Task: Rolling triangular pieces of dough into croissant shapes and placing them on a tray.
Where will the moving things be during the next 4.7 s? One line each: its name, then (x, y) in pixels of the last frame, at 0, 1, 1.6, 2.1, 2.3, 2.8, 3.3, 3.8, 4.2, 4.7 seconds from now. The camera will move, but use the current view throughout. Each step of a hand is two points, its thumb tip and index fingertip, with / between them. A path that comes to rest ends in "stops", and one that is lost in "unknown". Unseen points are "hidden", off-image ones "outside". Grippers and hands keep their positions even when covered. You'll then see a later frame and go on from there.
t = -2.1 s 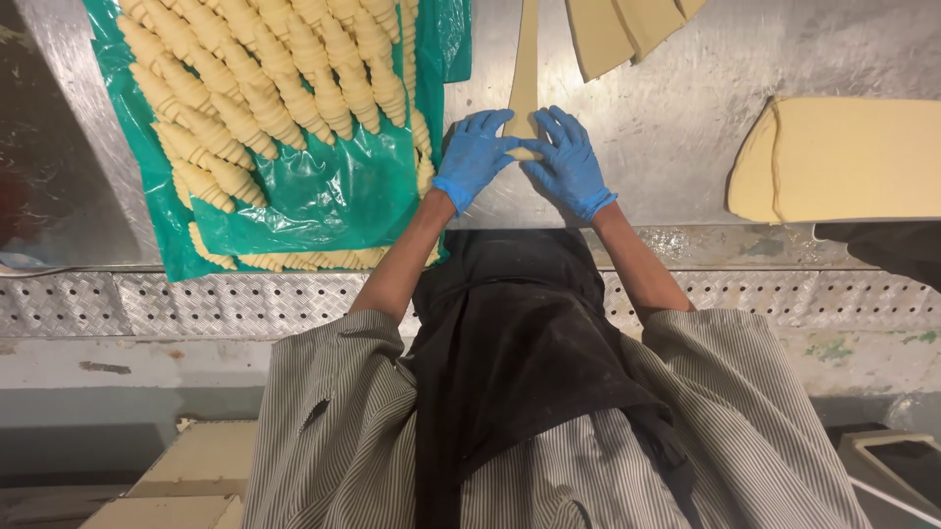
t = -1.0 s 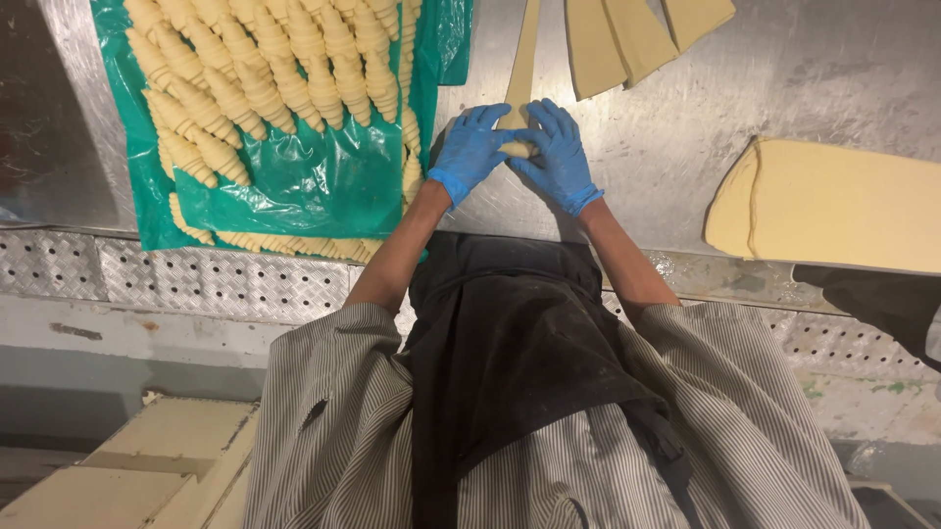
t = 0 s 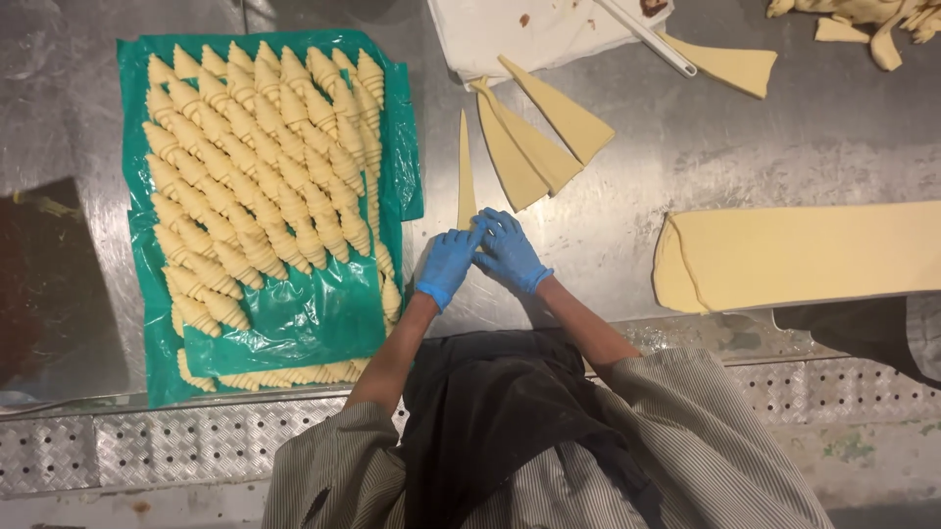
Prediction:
dough triangle / croissant: (466, 210) (542, 271) (549, 260) (542, 258) (541, 259) (547, 261) stops
left hand: (465, 251)/(481, 222) (520, 266)/(539, 255) (542, 281)/(549, 241) (540, 276)/(543, 238) (539, 275)/(546, 242) (535, 277)/(546, 241) (538, 280)/(549, 245) stops
right hand: (473, 257)/(471, 234) (548, 274)/(535, 211) (555, 280)/(545, 203) (553, 281)/(541, 204) (550, 281)/(539, 204) (558, 277)/(547, 203) (556, 279)/(546, 205) (560, 281)/(550, 207) (562, 279)/(553, 206) (568, 276)/(561, 204)

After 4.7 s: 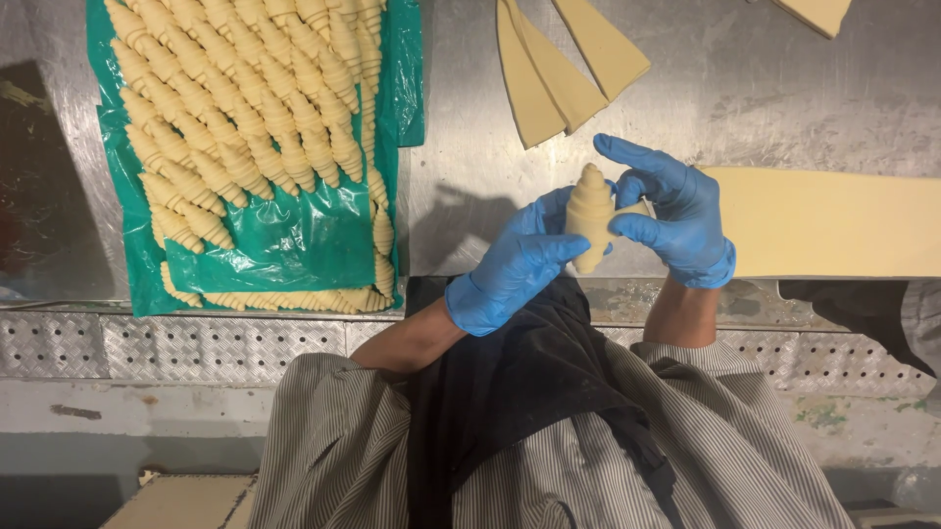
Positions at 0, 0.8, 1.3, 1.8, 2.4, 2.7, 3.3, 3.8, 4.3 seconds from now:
dough triangle / croissant: (590, 216) (592, 217) (588, 210) (591, 211) (592, 214) (592, 213) (594, 215) (591, 209) (561, 188)
left hand: (578, 238)/(596, 192) (574, 234)/(593, 192) (574, 231)/(595, 187) (571, 227)/(591, 184) (572, 229)/(588, 186) (575, 232)/(588, 184) (581, 234)/(589, 180) (580, 234)/(581, 181) (555, 218)/(546, 168)
right hand: (613, 231)/(615, 144) (613, 227)/(621, 143) (610, 221)/(619, 133) (614, 217)/(627, 131) (614, 214)/(628, 129) (619, 211)/(628, 131) (618, 200)/(632, 129) (615, 192)/(625, 123) (555, 157)/(555, 106)

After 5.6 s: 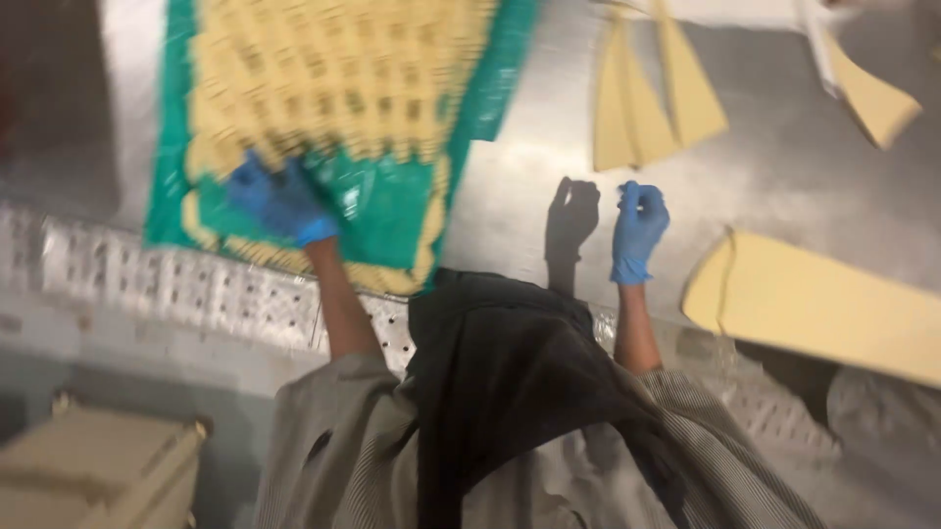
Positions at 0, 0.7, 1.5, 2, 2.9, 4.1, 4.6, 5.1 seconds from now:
dough triangle / croissant: (232, 159) (322, 137) stops
dough triangle / croissant: hidden hidden (615, 134) (584, 189) (556, 186) (559, 182) (564, 177) (537, 176)
flat dough triangle: (690, 88) (654, 79) (652, 127) (617, 178) (604, 179) (737, 81) stops
left hand: (296, 163)/(267, 158) (557, 178)/(557, 133) (621, 145)/(596, 150) (579, 194)/(559, 202) (543, 180)/(544, 183) (531, 196)/(532, 189) (550, 202)/(545, 188) (519, 229)/(517, 234)
right hand: (631, 189)/(632, 183) (667, 107)/(657, 117) (609, 159)/(615, 143) (582, 200)/(573, 194) (598, 194)/(585, 187) (642, 147)/(647, 149) (586, 125)/(558, 129) (550, 118)/(533, 118)

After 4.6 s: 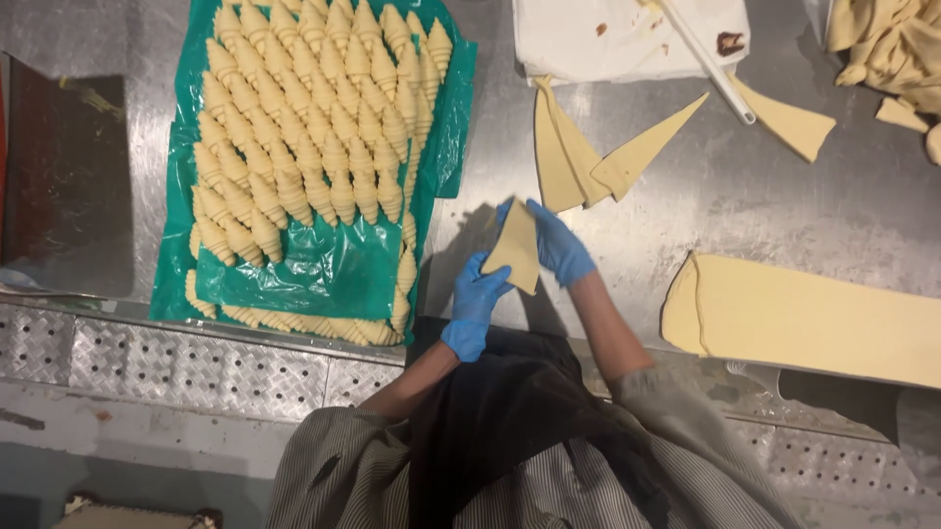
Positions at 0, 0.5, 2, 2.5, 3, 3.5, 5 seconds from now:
dough triangle / croissant: (516, 247) (497, 249) (507, 214) (524, 237) (522, 228) (519, 232) (514, 223)
left hand: (505, 270)/(500, 258) (489, 298)/(489, 303) (520, 311)/(511, 259) (513, 318)/(489, 261) (508, 354)/(497, 283) (517, 351)/(506, 284) (520, 315)/(507, 254)
right hand: (530, 202)/(507, 208) (501, 199)/(488, 200) (535, 56)/(522, 61) (533, 283)/(555, 258) (505, 328)/(522, 290) (499, 322)/(513, 284) (504, 287)/(514, 254)

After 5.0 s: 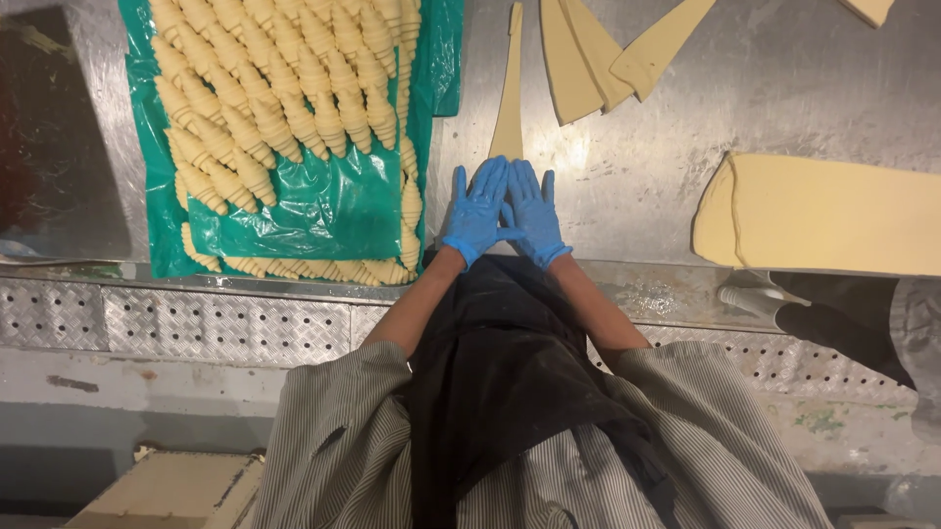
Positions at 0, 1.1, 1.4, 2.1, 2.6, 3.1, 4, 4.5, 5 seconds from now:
dough triangle / croissant: (509, 129) (507, 146) (504, 142) (505, 144) (505, 146) (504, 136) (554, 212) (583, 235) (588, 239)
left hand: (523, 236)/(504, 168) (498, 184)/(502, 167) (499, 182)/(503, 161) (499, 183)/(504, 162) (499, 179)/(507, 158) (500, 171)/(521, 134) (551, 215)/(569, 181) (571, 248)/(594, 209) (577, 258)/(594, 210)
right hand: (503, 206)/(511, 167) (511, 186)/(511, 166) (508, 184)/(511, 165) (506, 185)/(509, 162) (504, 185)/(509, 159) (505, 180)/(510, 147) (561, 234)/(566, 142) (589, 260)/(603, 171) (593, 268)/(608, 177)

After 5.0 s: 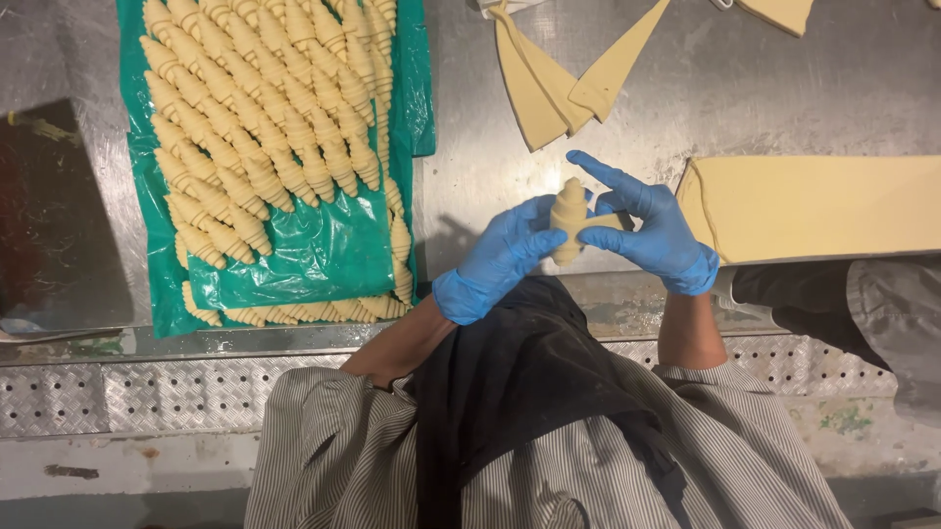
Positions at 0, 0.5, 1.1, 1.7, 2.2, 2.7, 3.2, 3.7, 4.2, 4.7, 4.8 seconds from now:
right hand: (578, 243)/(578, 157) (577, 246)/(578, 162) (575, 239)/(572, 160) (574, 242)/(567, 167) (578, 240)/(574, 163) (581, 237)/(580, 159) (582, 238)/(582, 159) (581, 237)/(585, 158) (582, 232)/(591, 156) stops

